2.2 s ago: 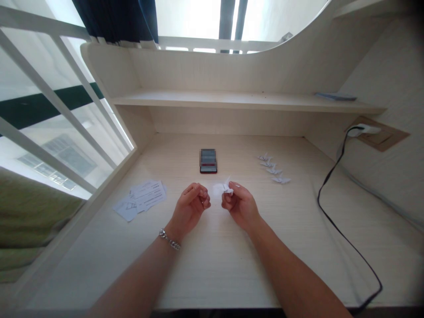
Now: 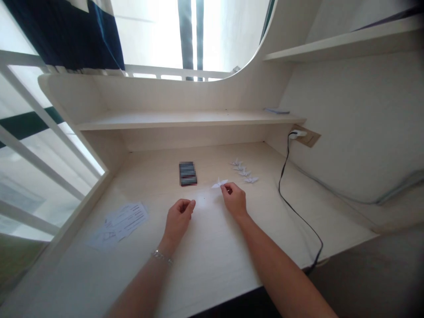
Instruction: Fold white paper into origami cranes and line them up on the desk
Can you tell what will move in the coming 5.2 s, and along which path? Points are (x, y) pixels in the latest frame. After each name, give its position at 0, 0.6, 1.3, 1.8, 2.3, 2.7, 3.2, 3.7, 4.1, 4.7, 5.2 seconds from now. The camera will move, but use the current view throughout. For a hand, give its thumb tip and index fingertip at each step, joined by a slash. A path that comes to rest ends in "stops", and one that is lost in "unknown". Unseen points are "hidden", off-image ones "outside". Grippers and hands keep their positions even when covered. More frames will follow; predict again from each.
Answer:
white origami crane: (220, 184) (258, 188) stops
white paper sheet with writing: (131, 217) (131, 217) (131, 217) (131, 217) (131, 217) (132, 218) (145, 214) (195, 219) (205, 224) (204, 226) (202, 220)
left hand: (196, 203)/(194, 209) (202, 208)/(199, 210) (203, 208)/(200, 211) (197, 207)/(195, 211) (151, 215)/(149, 211) (131, 222)/(117, 218) (139, 217)/(146, 218) (180, 232)/(182, 225) (193, 239)/(201, 237) (201, 242)/(205, 239) (196, 224)/(191, 218)
right hand: (224, 186)/(222, 188) (264, 191)/(262, 190) (261, 191)/(261, 191) (241, 206)/(242, 209) (217, 203)/(217, 206) (217, 204)/(218, 207) (211, 209)/(211, 211) (208, 214)/(211, 213) (214, 216)/(214, 212) (218, 235)/(212, 235) (215, 220)/(214, 216)

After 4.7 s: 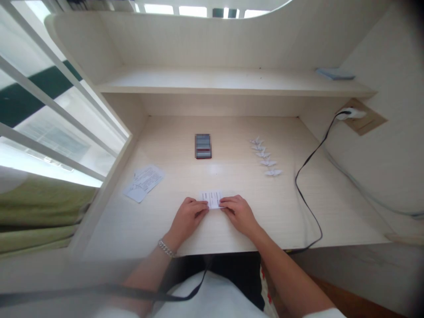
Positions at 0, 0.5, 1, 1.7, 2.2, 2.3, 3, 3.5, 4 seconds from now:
left hand: (208, 212)/(212, 209) (205, 196)/(202, 190) (205, 193)/(200, 188) (205, 193)/(199, 190) (204, 192)/(199, 190) (204, 192)/(199, 190) (205, 192)/(199, 190) (208, 194)/(204, 195) (207, 197)/(204, 196)
right hand: (223, 208)/(218, 207) (223, 196)/(223, 191) (222, 193)/(226, 193) (222, 192)/(226, 194) (222, 192)/(226, 195) (222, 192)/(226, 195) (222, 191)/(226, 194) (223, 191)/(223, 191) (217, 209)/(212, 199)

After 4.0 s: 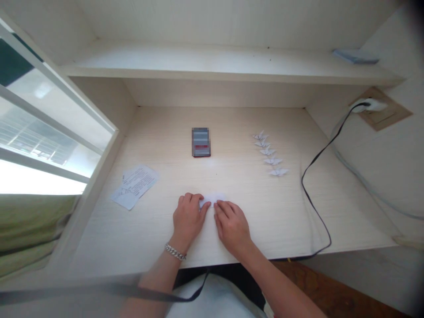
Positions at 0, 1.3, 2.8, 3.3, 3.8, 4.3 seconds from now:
white paper sheet with writing: (212, 201) (217, 203) (210, 189) (213, 191) stops
left hand: (207, 203)/(203, 200) (212, 210)/(210, 198) (210, 180)/(210, 181) stops
right hand: (218, 215)/(212, 204) (220, 219)/(215, 209) (211, 177)/(211, 177) stops

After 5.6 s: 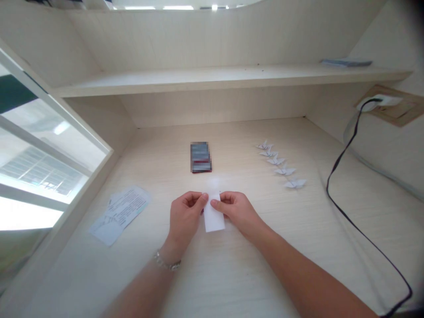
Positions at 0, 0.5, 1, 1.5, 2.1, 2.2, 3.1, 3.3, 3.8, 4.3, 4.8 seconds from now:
white paper sheet with writing: (214, 214) (219, 204) (215, 198) (215, 199) (216, 199) (216, 199) (213, 198) (213, 197) (216, 199) (220, 203) (220, 212)
left hand: (209, 197)/(208, 199) (216, 204)/(216, 209) (213, 200)/(213, 206) (213, 202)/(213, 206) (213, 202)/(214, 206) (213, 202)/(214, 206) (211, 197)/(210, 202) (210, 196)/(209, 202) (215, 200)/(214, 206) (216, 202)/(216, 206) (213, 200)/(211, 202)
right hand: (211, 202)/(213, 205) (217, 196)/(222, 203) (213, 201)/(217, 207) (213, 202)/(215, 207) (213, 202)/(215, 208) (213, 202)/(215, 207) (214, 197)/(219, 206) (215, 196)/(221, 205) (219, 193)/(222, 199) (221, 191)/(223, 194) (220, 192)/(220, 197)

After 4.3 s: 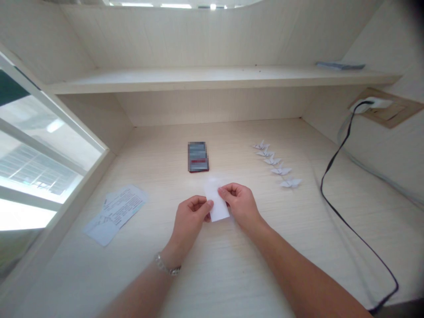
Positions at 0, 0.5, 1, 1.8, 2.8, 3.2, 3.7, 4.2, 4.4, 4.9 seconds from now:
white paper sheet with writing: (217, 202) (217, 211) (210, 210) (207, 208) (211, 216) (220, 203) (208, 200) (206, 208) stops
left hand: (213, 201)/(213, 205) (210, 199)/(208, 202) (206, 197)/(205, 196) (202, 194)/(202, 195) (207, 206)/(210, 209) (200, 206)/(201, 208) (207, 199)/(207, 199) (208, 198)/(208, 200) (207, 199)/(207, 201) (207, 204)/(208, 199)
right hand: (218, 190)/(220, 194) (217, 191)/(217, 196) (212, 200)/(213, 204) (219, 204)/(218, 207) (217, 197)/(216, 202) (230, 187)/(229, 191) (218, 192)/(216, 192) (215, 199)/(215, 201) (216, 198)/(214, 200) (214, 203)/(212, 201)

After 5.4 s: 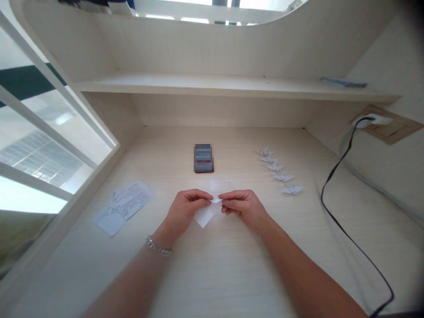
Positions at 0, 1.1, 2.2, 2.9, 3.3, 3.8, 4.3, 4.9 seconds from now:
right hand: (223, 204)/(219, 198) (221, 207)/(218, 204) (218, 205)/(217, 204) (216, 208)/(215, 204) (217, 207)/(215, 204) stops

